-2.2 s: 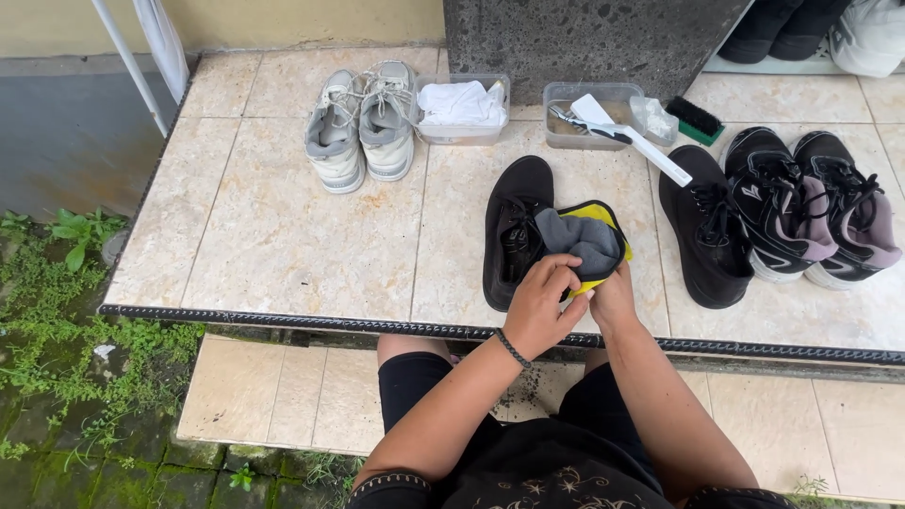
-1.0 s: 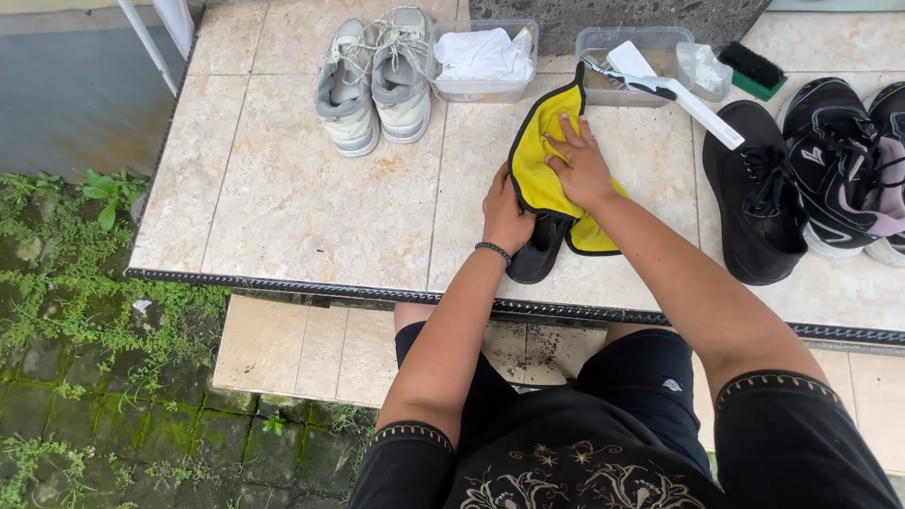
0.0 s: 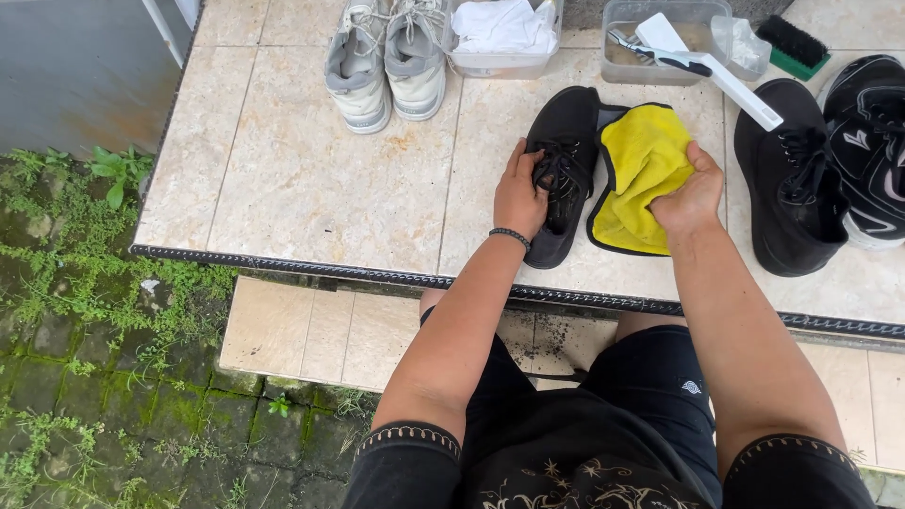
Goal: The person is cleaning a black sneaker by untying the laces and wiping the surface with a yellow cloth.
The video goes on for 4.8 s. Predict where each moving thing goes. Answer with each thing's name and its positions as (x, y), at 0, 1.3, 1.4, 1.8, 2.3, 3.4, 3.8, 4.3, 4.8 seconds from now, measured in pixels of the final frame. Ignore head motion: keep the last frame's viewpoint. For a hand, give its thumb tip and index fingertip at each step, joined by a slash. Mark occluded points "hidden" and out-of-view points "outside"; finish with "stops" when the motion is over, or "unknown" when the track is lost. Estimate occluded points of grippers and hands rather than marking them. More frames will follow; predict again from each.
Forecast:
yellow and grey cloth: (641, 177) (622, 182) (642, 171) (620, 170) (615, 190) (651, 191) stops
left hand: (543, 175)/(542, 154) (552, 182)/(536, 151) (549, 185)/(534, 154) (543, 181)/(539, 155) (549, 201)/(540, 169) (551, 173)/(560, 140) (566, 166)/(574, 158) (558, 158)/(564, 156) (547, 158)/(548, 161)
right hand: (688, 145)/(662, 139) (612, 144)/(622, 137) (643, 130)/(653, 119) (641, 128)/(626, 132) (615, 177)/(604, 158) (617, 171)/(609, 137) (612, 170)/(610, 143) (607, 169)/(606, 157) (615, 176)/(611, 171)

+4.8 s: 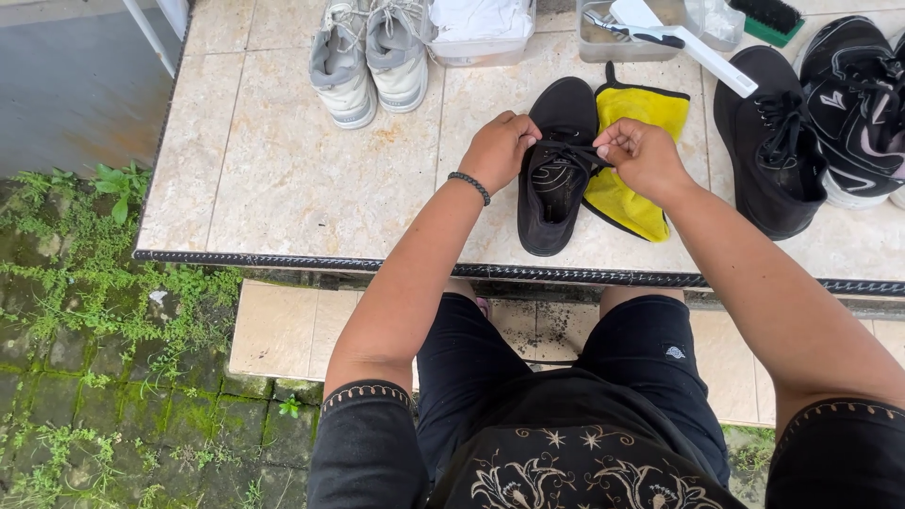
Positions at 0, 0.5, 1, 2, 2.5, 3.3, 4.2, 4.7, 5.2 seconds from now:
plain black lace-up sneaker: (557, 164) (559, 163) (563, 159) (576, 177) (589, 156) (562, 144) (556, 148) (558, 155) (550, 148)
yellow and grey cloth: (633, 160) (633, 160) (641, 151) (587, 143) (664, 135) (666, 117) (610, 174) (616, 154) (601, 131)
left hand: (533, 136)/(535, 139) (531, 139)/(533, 142) (560, 181)/(523, 163) (564, 225)/(584, 239) (564, 223)/(578, 234) (565, 218)/(544, 215) (551, 196)/(538, 205) (545, 182)/(551, 190) (513, 171)/(525, 173)
right hand: (601, 148)/(597, 145) (594, 162)/(593, 158) (625, 152)/(631, 124) (591, 157)/(596, 140) (677, 103)/(689, 102) (673, 65)/(693, 74) (627, 124)/(621, 126) (600, 128)/(589, 111) (601, 107)/(600, 79)

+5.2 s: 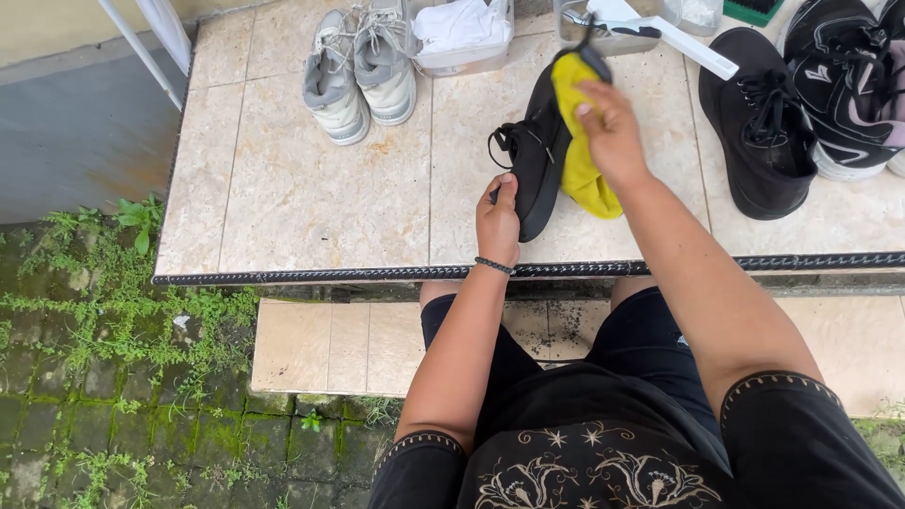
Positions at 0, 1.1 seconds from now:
plain black lace-up sneaker: (539, 153) (547, 131)
yellow and grey cloth: (583, 133) (545, 187)
left hand: (505, 178)/(517, 179) (509, 165)/(524, 159)
right hand: (584, 110)/(580, 83) (544, 183)/(543, 168)

